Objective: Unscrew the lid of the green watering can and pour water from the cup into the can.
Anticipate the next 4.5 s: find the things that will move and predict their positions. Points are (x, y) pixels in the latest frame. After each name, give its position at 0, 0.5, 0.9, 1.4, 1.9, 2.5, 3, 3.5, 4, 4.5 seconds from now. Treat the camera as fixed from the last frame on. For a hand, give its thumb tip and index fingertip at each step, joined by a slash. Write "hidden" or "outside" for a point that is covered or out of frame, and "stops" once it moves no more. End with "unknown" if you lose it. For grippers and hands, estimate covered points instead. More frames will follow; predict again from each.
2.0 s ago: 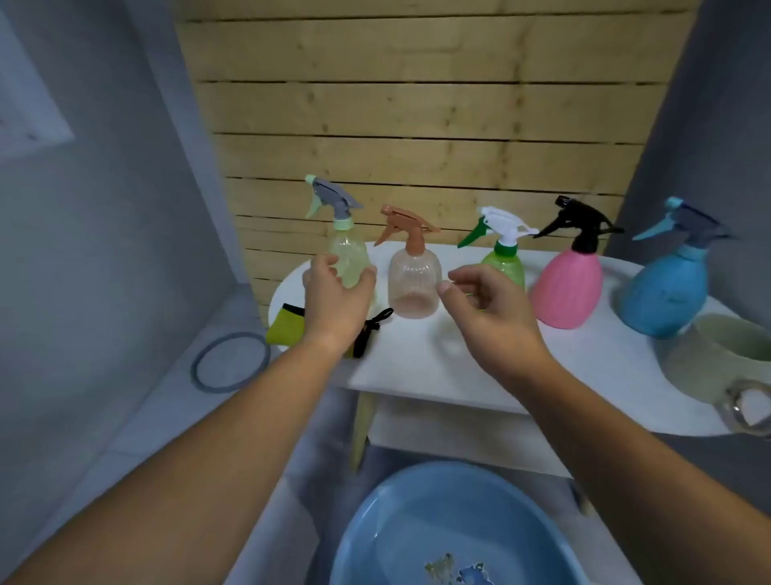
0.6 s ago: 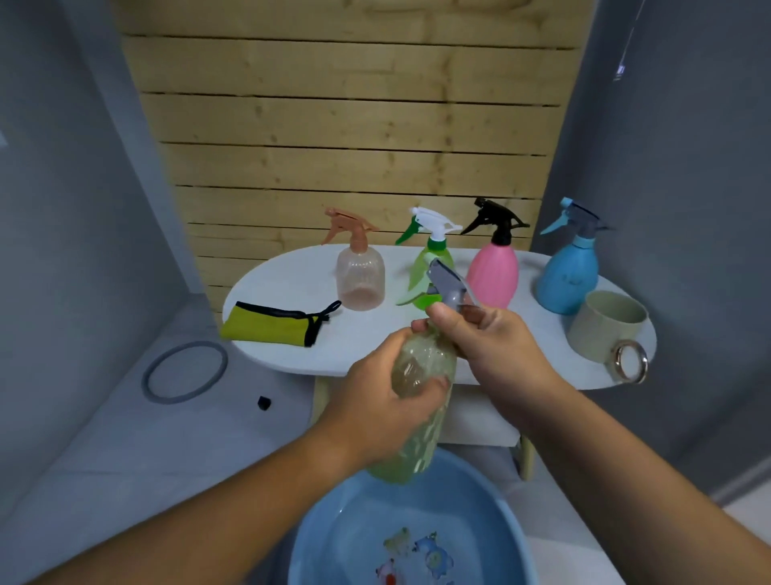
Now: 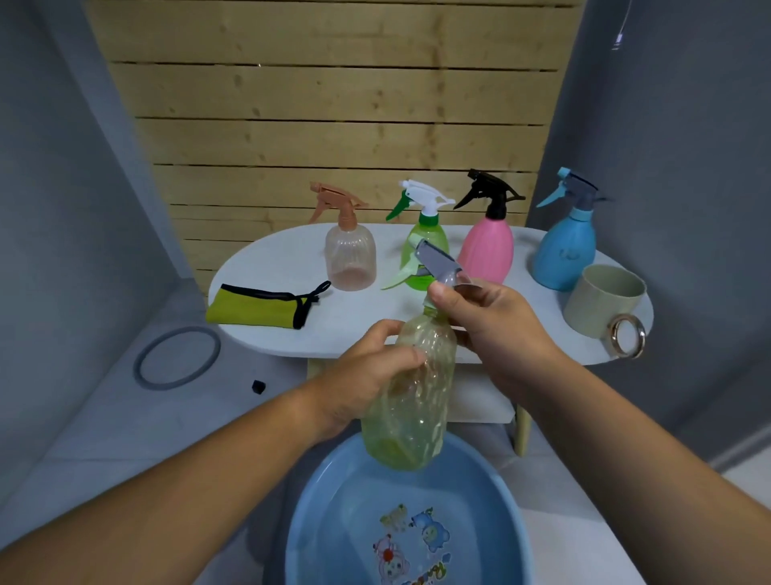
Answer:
pale green translucent bottle: (413, 392) (419, 401) (415, 402) (406, 420) (332, 417) (361, 396) (363, 401) (403, 391) (487, 400) (454, 421)
gray and mint spray nozzle: (435, 263) (431, 269) (433, 274) (442, 268) (510, 253) (469, 283) (461, 304) stops
beige cup with ring handle: (604, 302) (604, 302) (604, 302) (604, 302) (604, 302) (604, 302) (604, 302) (604, 302) (601, 300) (584, 301)
left hand: (433, 354)/(427, 336) (434, 348)/(431, 352) (424, 364)/(434, 348) (432, 379)/(436, 371) (368, 387)/(361, 377) (394, 362)/(383, 354) (396, 368)/(386, 360) (434, 367)/(423, 354) (516, 388)/(496, 360) (486, 418)/(463, 378)
right hand: (431, 288)/(427, 295) (428, 290)/(423, 304) (430, 293)/(422, 305) (441, 287)/(431, 297) (494, 252)/(495, 264) (455, 287)/(456, 295) (447, 300)/(455, 309) (506, 282)/(515, 303) (629, 309)/(631, 340) (617, 326)/(616, 356)

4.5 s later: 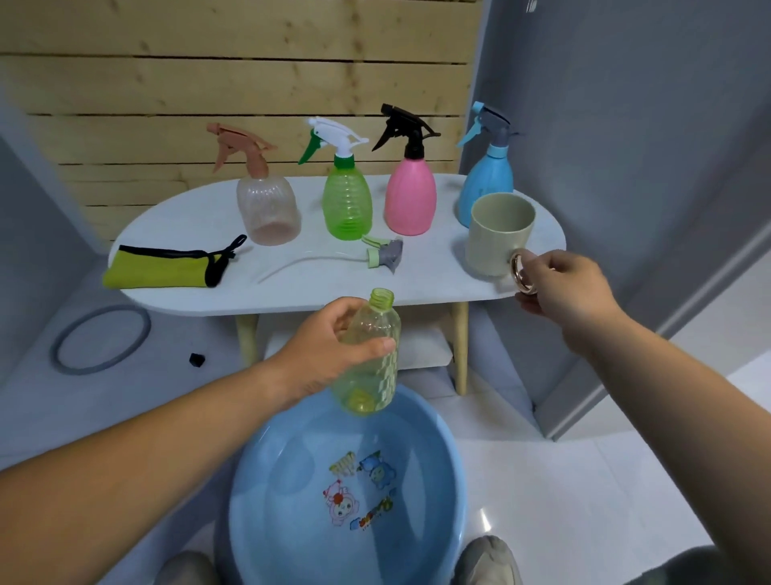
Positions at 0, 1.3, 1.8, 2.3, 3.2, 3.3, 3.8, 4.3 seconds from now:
pale green translucent bottle: (370, 357) (310, 474) (312, 479) (313, 481) (315, 477) stops
beige cup with ring handle: (499, 235) (372, 449) (376, 455) (363, 448) (341, 429) stops
left hand: (397, 349)/(380, 317) (324, 480)/(307, 442) (327, 490)/(312, 454) stops
right hand: (521, 252)/(522, 282) (378, 449)/(387, 461) (387, 460)/(387, 465) (384, 445)/(386, 459) (374, 428)/(374, 439) (372, 425)/(374, 439) (368, 424)/(368, 435) (368, 423)/(364, 425)

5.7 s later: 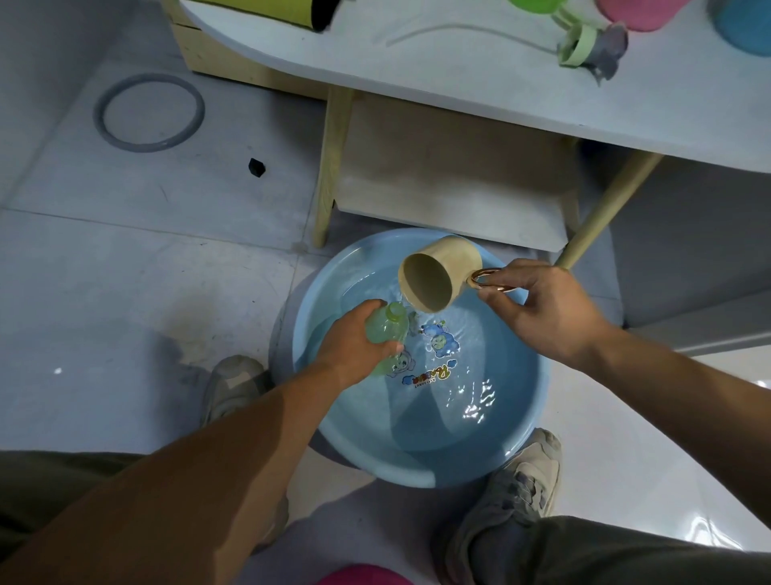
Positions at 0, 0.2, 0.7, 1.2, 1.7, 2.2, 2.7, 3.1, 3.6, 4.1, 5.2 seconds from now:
beige cup with ring handle: (438, 274) (439, 273) (438, 270) (436, 267) (433, 263) (424, 263) (443, 295) (452, 307) (452, 315) (439, 315) (433, 277)
right hand: (481, 289)/(472, 279) (482, 288)/(474, 278) (482, 290)/(474, 281) (480, 292)/(478, 289) (477, 294)/(479, 286) (470, 299)/(471, 292) (468, 311)/(461, 317) (466, 326)/(469, 333) (468, 334)/(466, 336) (466, 319)/(468, 336) (473, 289)/(464, 284)

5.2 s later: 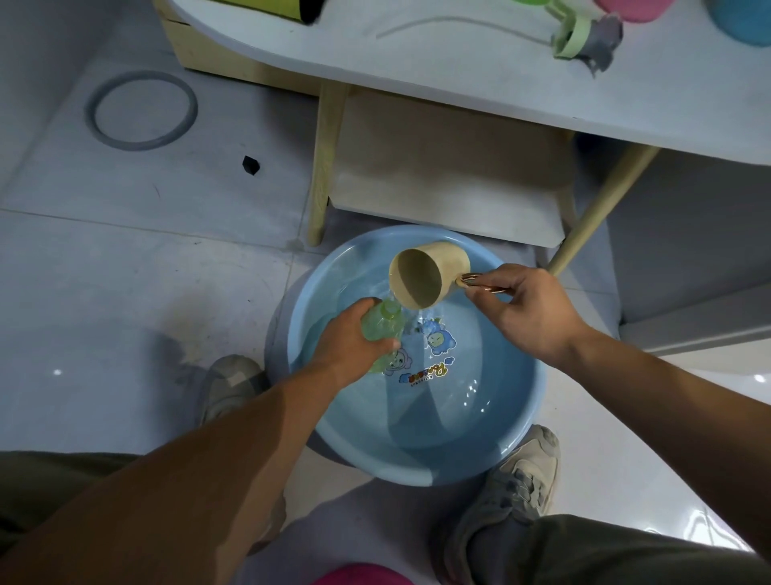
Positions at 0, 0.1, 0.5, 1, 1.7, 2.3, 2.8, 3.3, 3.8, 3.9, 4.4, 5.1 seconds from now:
beige cup with ring handle: (428, 274) (427, 273) (427, 270) (426, 268) (422, 265) (417, 262) (413, 263) (405, 266) (437, 296) (448, 307) (446, 308) (431, 289)
right hand: (468, 286)/(459, 281) (468, 285)/(458, 278) (468, 283)/(458, 275) (467, 284)/(459, 275) (463, 289)/(463, 284) (462, 289)/(462, 283) (461, 296)/(459, 287) (454, 302)/(455, 295) (461, 314)/(456, 318) (466, 321)/(463, 327) (459, 327)/(461, 333) (462, 299)/(461, 313)

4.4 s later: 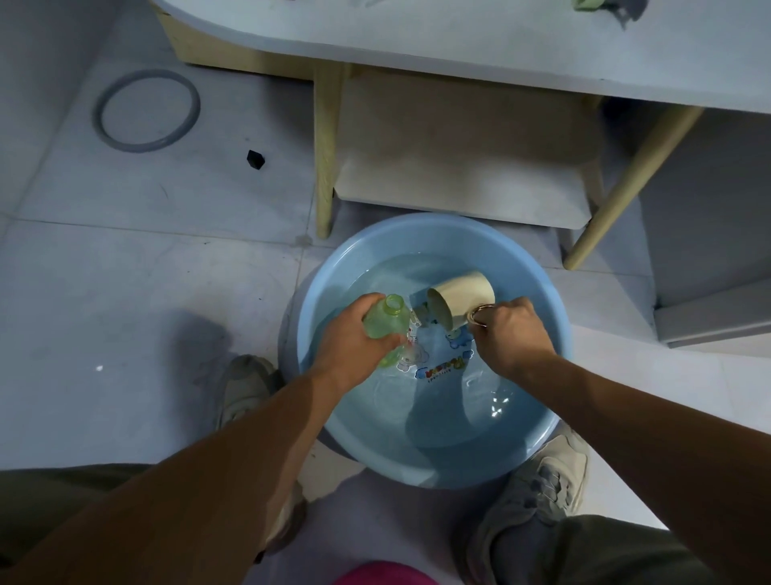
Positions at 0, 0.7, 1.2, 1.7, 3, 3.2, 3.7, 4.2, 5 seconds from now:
beige cup with ring handle: (461, 300) (443, 283) (435, 273) (433, 266) (426, 257) (425, 257) (422, 256) (417, 258) (441, 260)
right hand: (476, 321)/(478, 327) (478, 292)/(477, 307) (478, 282)/(471, 281) (478, 279)/(468, 267) (474, 280)/(474, 274) (474, 281)/(475, 277) (472, 284)/(473, 274) (465, 284)/(467, 277) (485, 271)/(482, 286)

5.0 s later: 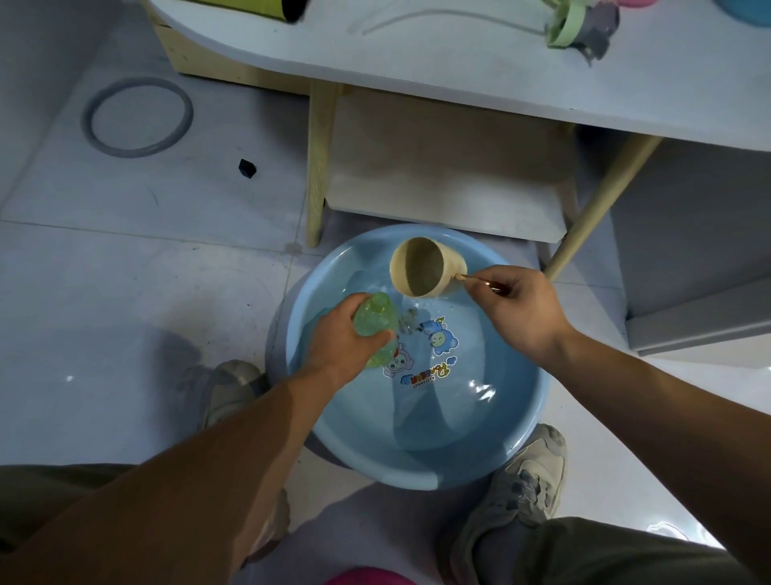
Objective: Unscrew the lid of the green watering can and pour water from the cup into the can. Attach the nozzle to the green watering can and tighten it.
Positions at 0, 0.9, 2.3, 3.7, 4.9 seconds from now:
pale green translucent bottle: (376, 323) (387, 302) (464, 31) outside outside
gray and mint spray nozzle: (584, 25) (584, 25) (584, 15) outside hidden
beige cup with ring handle: (428, 267) (454, 332) (518, 382) hidden hidden
left hand: (392, 332)/(376, 303) (406, 306)/(388, 273) outside outside outside
right hand: (468, 278)/(465, 292) (467, 313)/(477, 329) outside/(581, 27) outside unknown

